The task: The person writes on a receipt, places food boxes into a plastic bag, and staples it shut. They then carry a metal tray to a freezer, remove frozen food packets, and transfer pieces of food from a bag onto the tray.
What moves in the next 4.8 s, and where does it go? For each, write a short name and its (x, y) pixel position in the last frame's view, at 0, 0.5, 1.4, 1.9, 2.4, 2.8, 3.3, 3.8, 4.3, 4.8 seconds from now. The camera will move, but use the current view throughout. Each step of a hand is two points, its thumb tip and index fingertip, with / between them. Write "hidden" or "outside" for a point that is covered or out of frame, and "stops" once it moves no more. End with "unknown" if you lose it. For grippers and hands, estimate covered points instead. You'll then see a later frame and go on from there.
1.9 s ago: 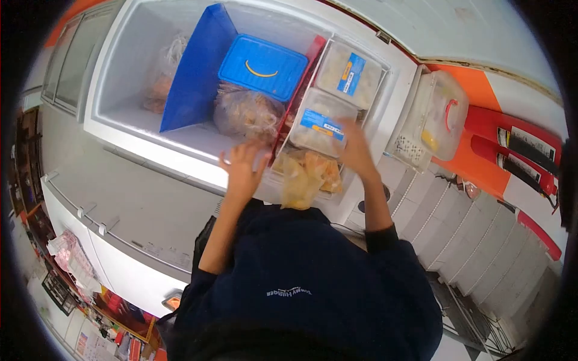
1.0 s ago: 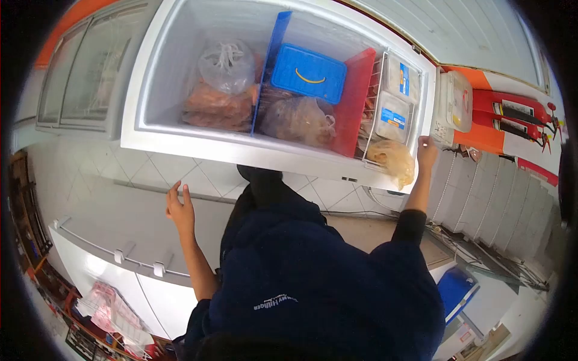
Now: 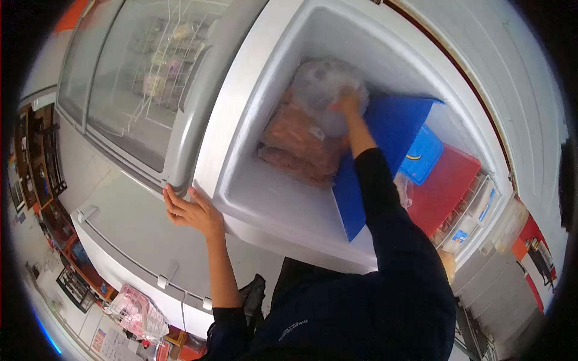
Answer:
clear packet of frozen orange fillets: (301, 134) (302, 135) (302, 139) (303, 143) (305, 142) (306, 141) (298, 144) (308, 172) (230, 279) (258, 325)
knotted translucent white plastic bag: (328, 92) (353, 110) stops
left hand: (192, 188)/(168, 188) (196, 185)/(171, 184) (198, 187)/(174, 185) (200, 190)/(174, 185) (195, 193)/(169, 189) (205, 190)/(173, 184) (196, 191)/(172, 187) (199, 201)/(174, 192) (255, 278)/(263, 252) outside/(249, 349)
right hand: (330, 100)/(342, 95) (331, 138)/(339, 140) (316, 138)/(314, 132) (323, 144)/(317, 138) (325, 142)/(318, 138) (324, 139)/(317, 135) (291, 140)/(297, 134) (310, 194)/(315, 195) outside (262, 357)/(267, 342)

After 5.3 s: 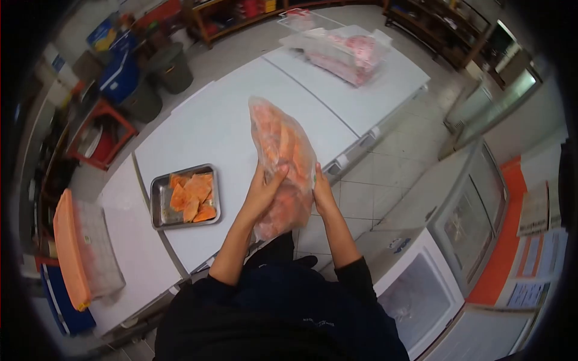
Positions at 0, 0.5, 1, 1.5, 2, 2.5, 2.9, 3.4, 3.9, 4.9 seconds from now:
clear packet of frozen orange fillets: (284, 167) (251, 147) (254, 146) (258, 144) (259, 145) (260, 139) (260, 144) (262, 124) (240, 135) (260, 157)
left hand: (286, 167)/(278, 151) (264, 160)/(247, 151) (265, 159)/(262, 163) (271, 157)/(269, 165) (277, 164)/(272, 170) (268, 156)/(263, 162) (280, 167)/(279, 164) (264, 147)/(260, 140) (257, 159)/(253, 149) (269, 204)/(259, 210)
right hand: (320, 162)/(304, 169) (276, 159)/(271, 167) (272, 161)/(270, 166) (275, 161)/(280, 165) (275, 162)/(279, 162) (281, 149)/(285, 147) (285, 176)/(284, 169) (270, 142)/(269, 145) (263, 150)/(262, 151) (285, 168)/(286, 168)

